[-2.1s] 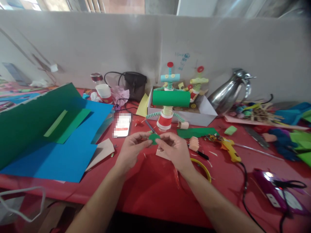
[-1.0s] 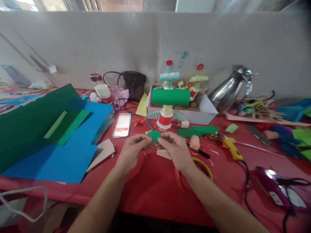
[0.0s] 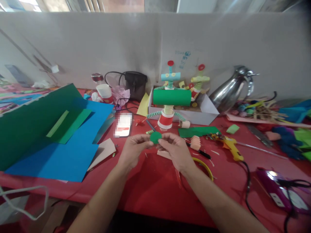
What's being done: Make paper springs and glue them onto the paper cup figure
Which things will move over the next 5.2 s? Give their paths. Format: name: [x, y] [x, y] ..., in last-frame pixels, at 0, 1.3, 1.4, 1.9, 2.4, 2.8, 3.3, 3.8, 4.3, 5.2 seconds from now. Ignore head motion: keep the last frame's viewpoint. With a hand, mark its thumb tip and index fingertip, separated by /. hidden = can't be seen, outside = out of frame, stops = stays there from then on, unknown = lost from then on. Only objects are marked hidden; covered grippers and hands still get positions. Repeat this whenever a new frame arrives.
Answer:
green paper circle: [155, 137] [144, 140] [140, 143] [142, 152] [143, 153] [143, 154] [141, 156] [140, 159] [140, 160] [155, 174]
green paper circle: [155, 137] [144, 140] [140, 143] [142, 152] [143, 153] [143, 154] [141, 156] [140, 159] [140, 160] [155, 174]
scissors with red and yellow handles: [193, 164] [179, 161] [181, 162] [170, 185] [168, 184] [166, 184] [168, 187] [170, 186] [172, 185] [165, 173]
left hand: [154, 143]/[153, 139] [144, 139]/[142, 139] [141, 142]/[139, 143] [141, 150]/[140, 153] [145, 150]/[142, 153] [145, 151]/[142, 153] [142, 154]/[137, 158] [141, 157]/[134, 159] [142, 158]/[137, 158] [158, 178]/[157, 175]
right hand: [158, 140]/[159, 139] [191, 177]/[184, 162] [192, 177]/[187, 161] [178, 205]/[168, 184] unknown

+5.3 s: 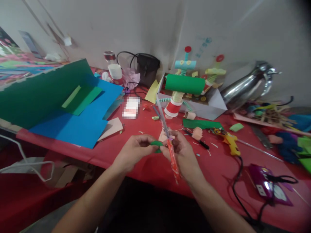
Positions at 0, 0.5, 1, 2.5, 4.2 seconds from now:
green paper circle: [157, 145] [151, 144] [149, 146] [155, 160] [147, 141]
green paper circle: [157, 145] [151, 144] [149, 146] [155, 160] [147, 141]
scissors with red and yellow handles: [169, 142] [168, 147] [177, 157] [164, 149] [168, 157]
left hand: [160, 148]/[158, 146] [154, 141]/[151, 142] [154, 145]/[148, 146] [157, 163]/[157, 160] [150, 138]/[148, 139]
right hand: [160, 149]/[165, 135] [159, 156]/[161, 143] [179, 165]/[166, 159] [157, 160]/[159, 147] [168, 164]/[162, 159]

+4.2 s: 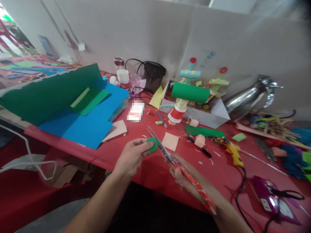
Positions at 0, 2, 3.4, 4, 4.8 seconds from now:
green paper circle: [152, 145] [158, 148] [149, 143] [160, 140] [172, 132]
green paper circle: [152, 145] [158, 148] [149, 143] [160, 140] [172, 132]
scissors with red and yellow handles: [173, 162] [182, 142] [181, 151] [189, 149] [208, 149]
left hand: [155, 142]/[153, 143] [150, 152]/[148, 151] [148, 145]/[147, 145] [159, 139]/[157, 142] [169, 132]/[171, 131]
right hand: [172, 169]/[166, 164] [164, 149]/[166, 142] [182, 160]/[181, 148] [179, 148]/[176, 132] [169, 138]/[172, 126]

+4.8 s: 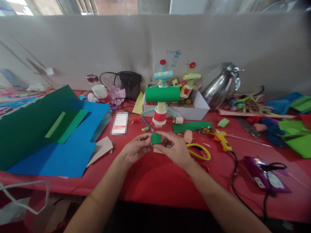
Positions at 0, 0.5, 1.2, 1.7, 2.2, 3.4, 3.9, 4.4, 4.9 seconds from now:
right hand: [154, 146]/[155, 132] [155, 147]/[154, 133] [154, 149]/[153, 135] [154, 149]/[153, 135] [153, 150]/[152, 136] [160, 138]/[162, 136] [160, 139]/[161, 139] [158, 138]/[158, 138] [159, 137]/[160, 138]

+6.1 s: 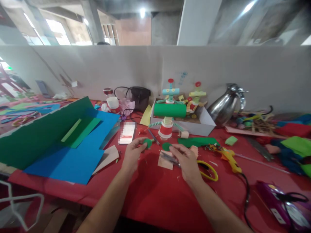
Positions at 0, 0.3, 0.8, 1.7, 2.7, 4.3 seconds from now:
green paper circle: [147, 144] [145, 135] [148, 125] [154, 109] [155, 108] hidden
green paper circle: [166, 147] [174, 136] hidden hidden hidden hidden
left hand: [148, 143]/[147, 139] [145, 134]/[143, 133] [160, 107]/[156, 108] [161, 107]/[156, 101] [160, 107]/[156, 101] unknown
right hand: [170, 147]/[170, 147] [178, 137]/[178, 137] [181, 112]/[181, 113] [179, 111]/[178, 112] [180, 109]/[179, 110] [183, 108]/[180, 106]

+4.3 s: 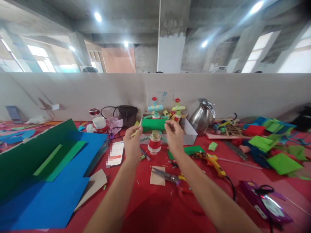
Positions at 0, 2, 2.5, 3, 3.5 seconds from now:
scissors with red and yellow handles: [176, 180] [181, 180] [183, 182] [188, 186] [190, 188]
small peach paper square: [158, 175] [158, 175] [158, 175] [162, 177] [163, 184]
right hand: [167, 124]/[165, 122] [192, 192]/[183, 179] [194, 192]/[184, 178] [200, 199]/[191, 183] [170, 186]/[167, 178]

